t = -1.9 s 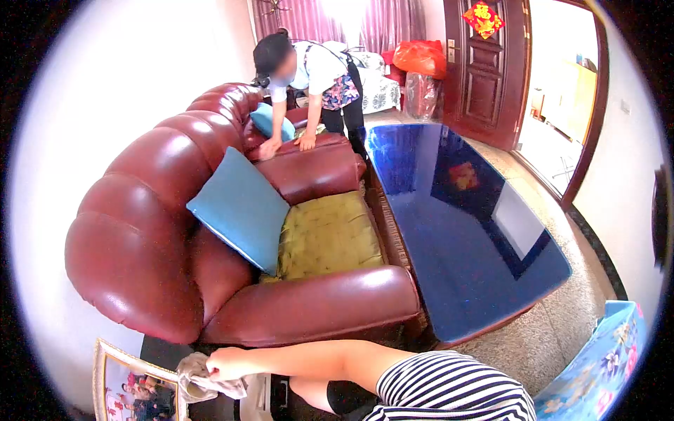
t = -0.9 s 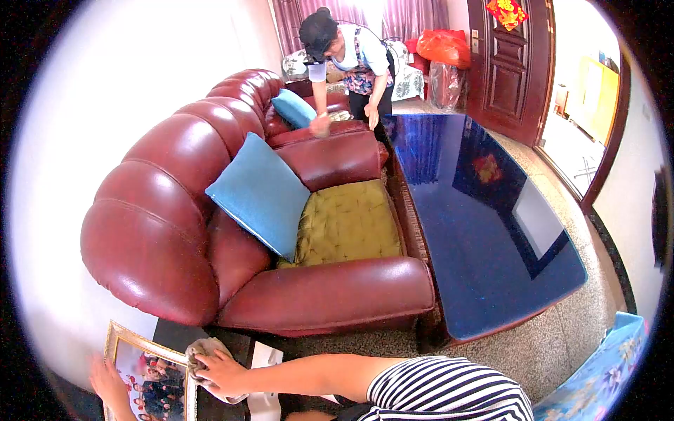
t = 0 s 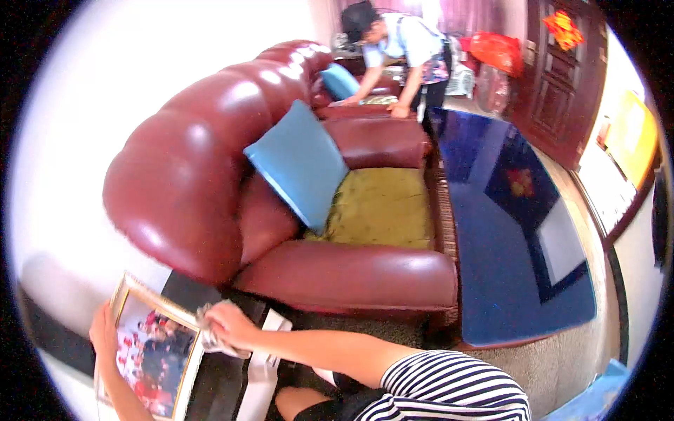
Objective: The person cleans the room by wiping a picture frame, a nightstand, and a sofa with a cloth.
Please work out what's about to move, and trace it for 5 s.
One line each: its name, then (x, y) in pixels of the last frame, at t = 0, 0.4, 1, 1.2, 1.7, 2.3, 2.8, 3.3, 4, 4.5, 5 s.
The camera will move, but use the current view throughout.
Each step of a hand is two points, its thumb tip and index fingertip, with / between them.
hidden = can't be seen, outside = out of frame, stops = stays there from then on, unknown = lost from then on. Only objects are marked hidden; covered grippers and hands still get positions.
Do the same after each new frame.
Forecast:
gray cleaning cloth: (217, 333) (208, 325) (184, 310) (187, 285) (171, 303) (179, 320) (201, 315) (171, 319) (187, 329) (180, 353) (202, 335)
right hand: (212, 324)/(208, 318) (210, 301)/(206, 292) (166, 269)/(163, 258) (169, 243)/(168, 226) (138, 300)/(133, 297) (150, 324)/(143, 322) (183, 339)/(180, 340) (149, 342)/(144, 339) (177, 373)/(174, 370) (154, 367)/(150, 364) (191, 355)/(189, 353)

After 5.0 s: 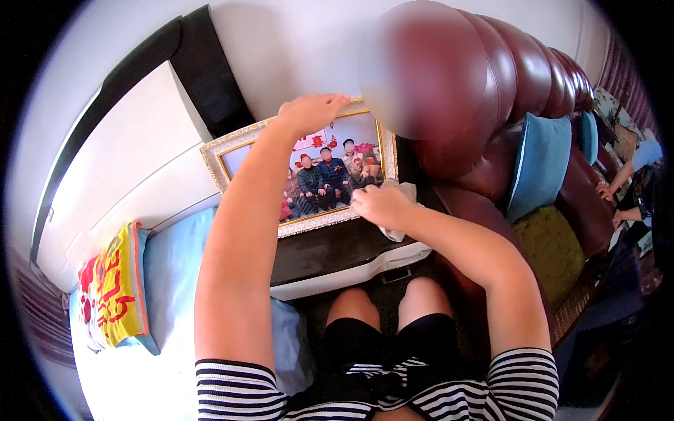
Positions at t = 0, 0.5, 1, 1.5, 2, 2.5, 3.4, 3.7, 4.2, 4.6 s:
gray cleaning cloth: (396, 208) (404, 175) (407, 219) (408, 221) (400, 224) (398, 219) (387, 224) (391, 225) (392, 219) (393, 217)
left hand: (345, 99)/(335, 102) (345, 100)/(340, 102) (346, 96)/(337, 97) (376, 188)/(379, 166) (388, 213)/(388, 209) (382, 209)/(383, 208) (366, 216)/(365, 214) (369, 219)/(368, 218) (371, 220)/(372, 215) (368, 220)/(377, 213)
right hand: (366, 211)/(366, 208) (377, 138)/(374, 130) (378, 210)/(373, 205) (425, 191)/(420, 182) (412, 217)/(414, 197) (407, 213)/(398, 210) (399, 226)/(395, 217) (410, 213)/(406, 205) (393, 230)/(391, 221) (376, 243)/(377, 222)

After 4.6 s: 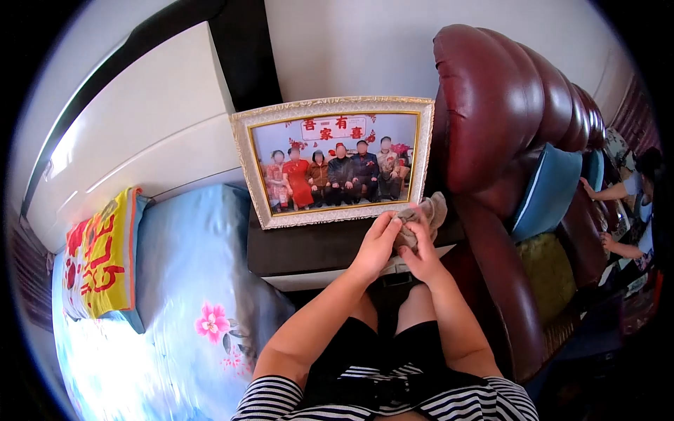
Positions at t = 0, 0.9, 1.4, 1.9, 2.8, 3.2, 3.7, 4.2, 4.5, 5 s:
gold-trimmed family photo frame: (335, 162) (336, 160) (333, 164) (324, 160) (280, 163) (281, 160) (282, 158) (294, 165) (329, 163) (333, 166)
gray cleaning cloth: (420, 221) (437, 221) (444, 219) (442, 223) (444, 219) (441, 218) (438, 215) (438, 220) (442, 221) (445, 221)
left hand: (397, 221)/(405, 214) (252, 190)/(253, 185) (249, 185)/(256, 181) (242, 194)/(255, 187) (225, 245)/(237, 225) (228, 257)/(233, 230) (236, 261)/(238, 235) (280, 249)/(263, 225) (412, 212)/(395, 193) (445, 212)/(432, 193)
right hand: (400, 244)/(404, 224) (444, 225)/(457, 212) (465, 214)/(468, 204) (459, 220)/(463, 209) (457, 216)/(461, 205) (441, 222)/(450, 209) (428, 228)/(435, 213) (421, 238)/(427, 222) stops

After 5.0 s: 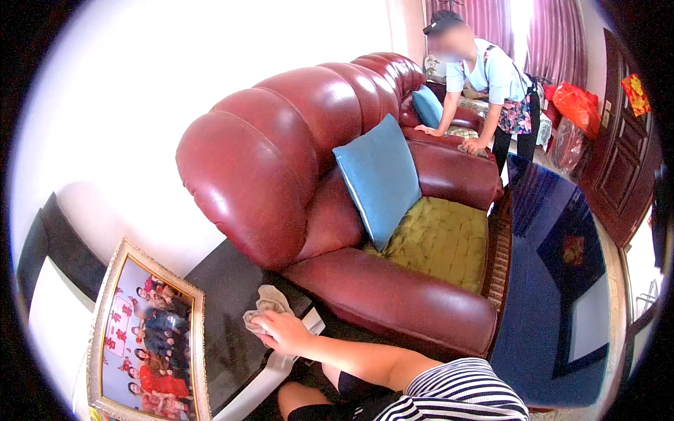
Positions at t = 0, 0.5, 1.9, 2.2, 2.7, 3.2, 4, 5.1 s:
gray cleaning cloth: (268, 308) (264, 312) (261, 317) (261, 318) (256, 324) (242, 318) (238, 311) (205, 356)
left hand: (231, 325)/(226, 306) (226, 331)/(224, 310) (155, 411)/(156, 401) (154, 411)/(153, 397) (152, 407)/(153, 394) (149, 403)/(151, 389) (152, 402)/(157, 393) (154, 401)/(161, 397)
right hand: (262, 335)/(254, 320) (257, 339)/(249, 327) (264, 339)/(255, 329) (264, 341)/(254, 332) (258, 346)/(247, 338) (236, 328)/(231, 307) (206, 317)/(205, 302) (183, 373)/(171, 362)

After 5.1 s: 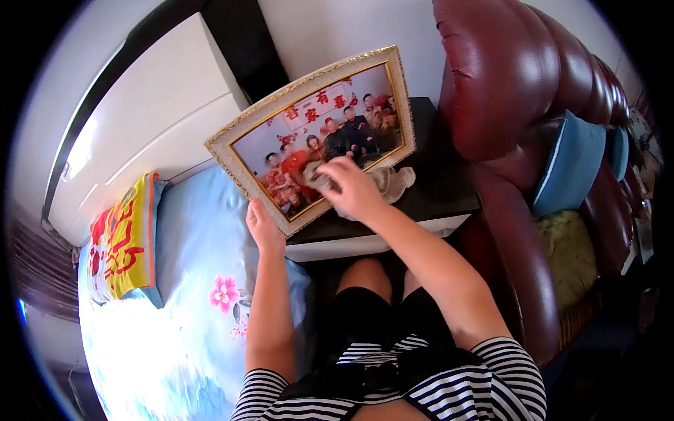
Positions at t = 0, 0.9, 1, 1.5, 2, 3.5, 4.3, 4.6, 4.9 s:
gray cleaning cloth: (369, 185) (407, 161) (406, 160) (391, 117) (306, 136) (332, 185) (335, 131) (321, 176) (335, 191)
left hand: (253, 197)/(265, 197) (199, 128)/(220, 125) (201, 128)/(221, 126) stops
right hand: (325, 187)/(324, 169) (408, 129)/(416, 118) (408, 130)/(418, 119) (388, 85)/(399, 72) (294, 137)/(298, 112) (285, 183)/(273, 165) (327, 121)/(328, 99) (271, 175)/(256, 160) (298, 210)/(282, 201)

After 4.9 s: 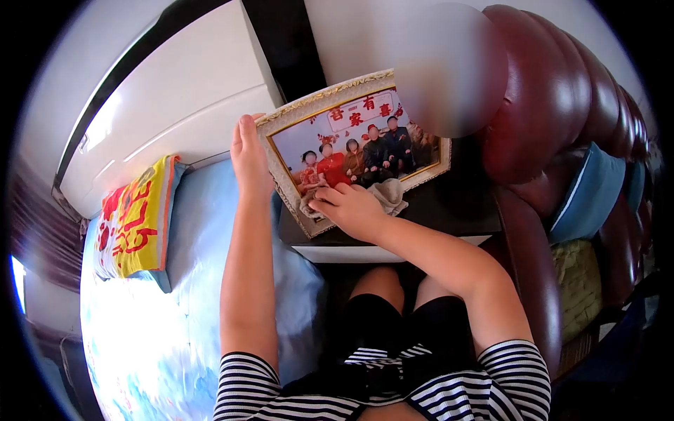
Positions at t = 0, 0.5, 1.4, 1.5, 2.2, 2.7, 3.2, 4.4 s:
gold-trimmed family photo frame: (356, 151) (359, 151) (365, 147) (364, 146) (379, 161) (383, 163) (390, 161) (371, 164)
gray cleaning cloth: (369, 198) (400, 199) (468, 123) (471, 114) (504, 125) (486, 156) (541, 160) (461, 163)
left hand: (243, 116)/(262, 117) (243, 116)/(262, 116) (242, 115)/(262, 114) (242, 116)/(262, 115) (284, 170)/(273, 159) (300, 188)/(284, 177) (305, 189)/(289, 178) (297, 177)/(284, 166)
right hand: (329, 213)/(314, 202) (372, 211)/(363, 206) (465, 72)/(467, 62) (462, 64)/(466, 53) (488, 76)/(487, 64) (490, 99)/(485, 83) (523, 103)/(509, 85) (445, 113)/(416, 108)

